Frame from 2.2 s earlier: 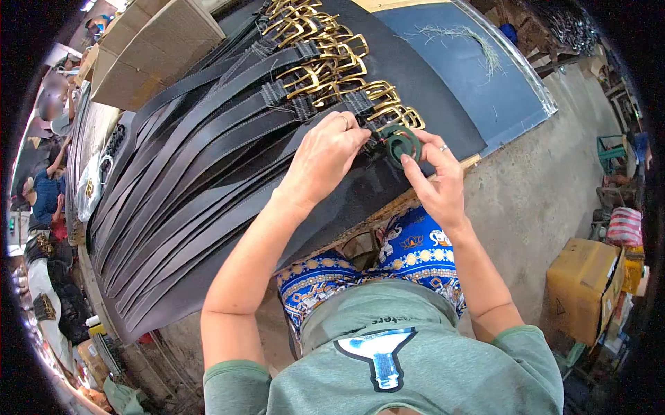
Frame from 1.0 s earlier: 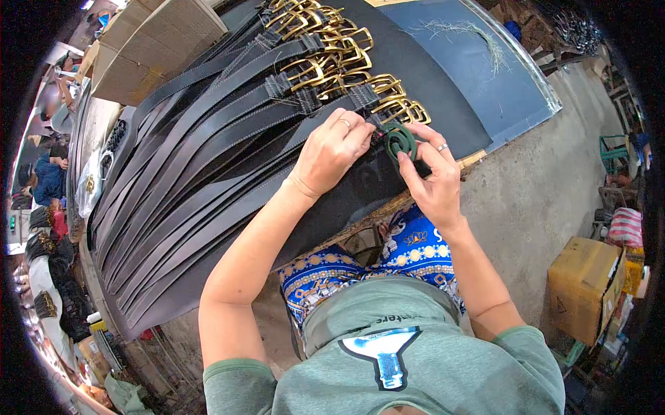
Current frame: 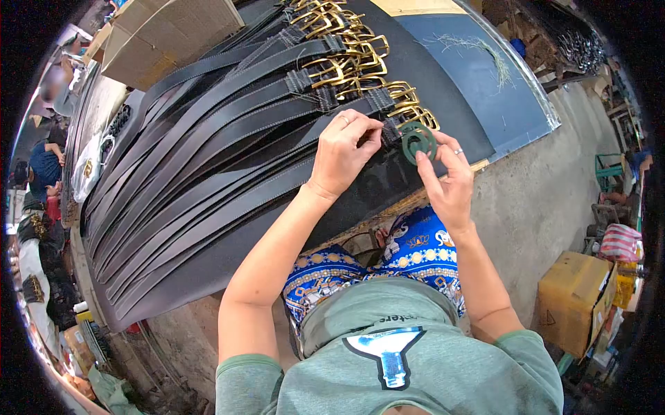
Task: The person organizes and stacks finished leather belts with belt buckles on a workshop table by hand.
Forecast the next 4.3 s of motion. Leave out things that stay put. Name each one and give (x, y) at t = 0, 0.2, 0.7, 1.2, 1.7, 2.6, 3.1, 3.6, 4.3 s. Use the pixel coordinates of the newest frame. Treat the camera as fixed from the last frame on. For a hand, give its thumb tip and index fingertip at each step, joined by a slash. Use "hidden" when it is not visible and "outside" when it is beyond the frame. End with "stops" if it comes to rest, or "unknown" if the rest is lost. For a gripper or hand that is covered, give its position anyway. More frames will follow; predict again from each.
green spiral incense coil: (418, 142) (405, 137) (382, 137) (381, 136) (380, 135) (493, 112) (412, 100) (390, 107) (408, 90)
left hand: (374, 133)/(377, 126) (361, 132)/(362, 125) (358, 134)/(358, 128) (359, 133)/(358, 127) (348, 128)/(348, 122) (407, 109)/(408, 81) (367, 105)/(365, 103) (365, 104)/(360, 103) (355, 92)/(351, 89)
right hand: (420, 156)/(428, 160) (409, 150)/(419, 154) (389, 150)/(401, 150) (386, 150)/(397, 149) (385, 150)/(396, 149) (491, 123)/(488, 122) (421, 109)/(424, 111) (398, 116)/(409, 118) (416, 97)/(423, 104)

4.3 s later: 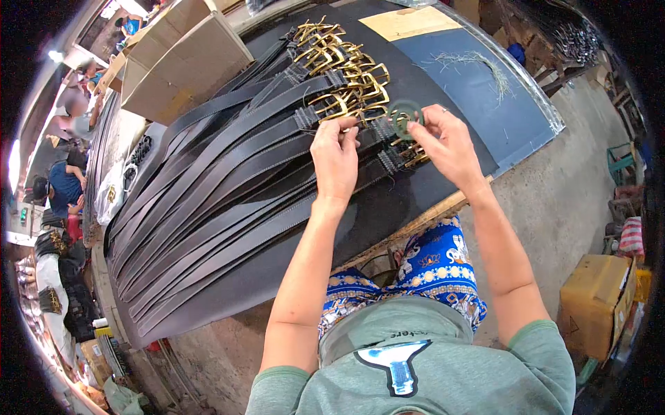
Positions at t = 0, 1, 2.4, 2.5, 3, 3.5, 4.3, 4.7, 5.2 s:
green spiral incense coil: (405, 118) (405, 111) (407, 118) (410, 122) (407, 128) (405, 130) (390, 119) (378, 125) (377, 125)
left hand: (357, 125)/(354, 122) (373, 117)/(370, 114) (366, 124)/(368, 115) (376, 129)/(378, 121) (382, 132)/(382, 127) (379, 135)/(381, 130) (361, 130)/(360, 125) (358, 132)/(357, 127) (357, 132)/(355, 127)
right hand: (413, 124)/(421, 130) (411, 120)/(425, 129) (413, 127)/(426, 132) (417, 131)/(429, 135) (415, 138)/(427, 142) (411, 139)/(422, 142) (399, 128)/(412, 134) (385, 130)/(399, 133) (384, 131)/(396, 131)

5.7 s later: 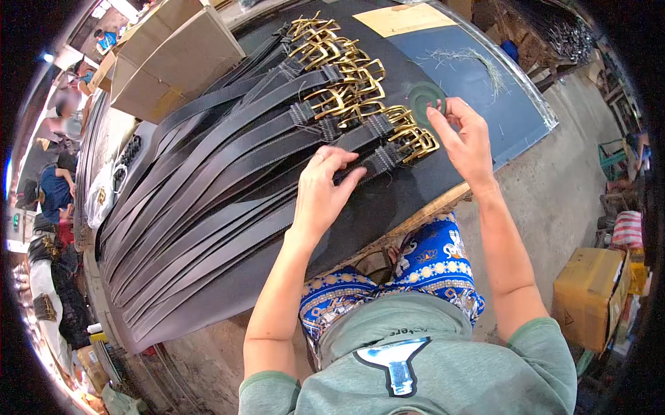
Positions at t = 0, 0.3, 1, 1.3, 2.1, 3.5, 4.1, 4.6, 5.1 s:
green spiral incense coil: (426, 104) (435, 132) (440, 177) (441, 184) (429, 194) (406, 182) (406, 181) (417, 173) (414, 178)
black leather belt with gold buckle: (260, 229) (264, 231) (281, 227) (286, 226) (288, 227) (280, 227) stops
left hand: (358, 168)/(353, 155) (364, 179)/(359, 163) (414, 198)/(403, 177) (407, 190)/(405, 185) (397, 181)/(391, 182) (384, 166)/(375, 171) (372, 160)/(368, 165) (384, 172)/(381, 168) (385, 181)/(384, 176)
right hand: (430, 112)/(434, 118) (444, 137)/(432, 135) (444, 188)/(439, 187) (442, 193)/(440, 192) (434, 204)/(440, 208) (413, 192)/(422, 197) (412, 189)/(420, 195) (422, 183)/(425, 186) (418, 188)/(425, 191)

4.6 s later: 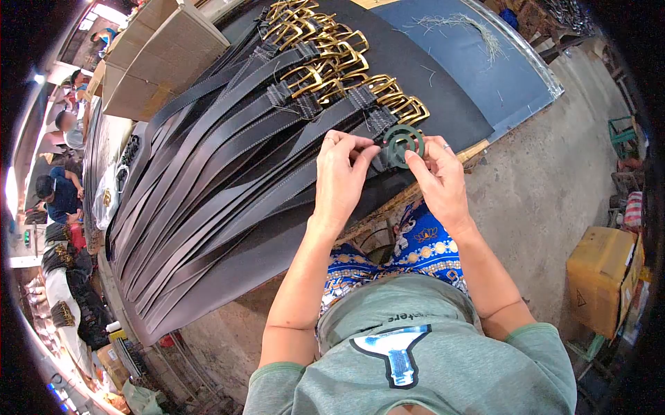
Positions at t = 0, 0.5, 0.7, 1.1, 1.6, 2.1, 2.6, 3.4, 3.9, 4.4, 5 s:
green spiral incense coil: (403, 145) (400, 150) (398, 152) (393, 155) (390, 154) (391, 153) (392, 153) (420, 146) (411, 146) (408, 147) (421, 147)
left hand: (368, 146)/(365, 142) (370, 155)/(369, 150) (369, 156)/(368, 151) (370, 158)/(367, 153) (369, 160)/(366, 155) (368, 160)/(366, 156) (364, 158)/(361, 154) (390, 160)/(378, 146) (373, 143)/(372, 139) (376, 153)/(373, 145) (394, 171)/(381, 156)
right hand: (409, 156)/(413, 159) (406, 161)/(414, 164) (404, 164)/(414, 168) (400, 166)/(412, 171) (398, 164)/(408, 168) (399, 164)/(408, 167) (400, 164)/(408, 168) (426, 156)/(428, 161) (418, 156)/(428, 162) (415, 155)/(426, 163) (428, 156)/(428, 161)

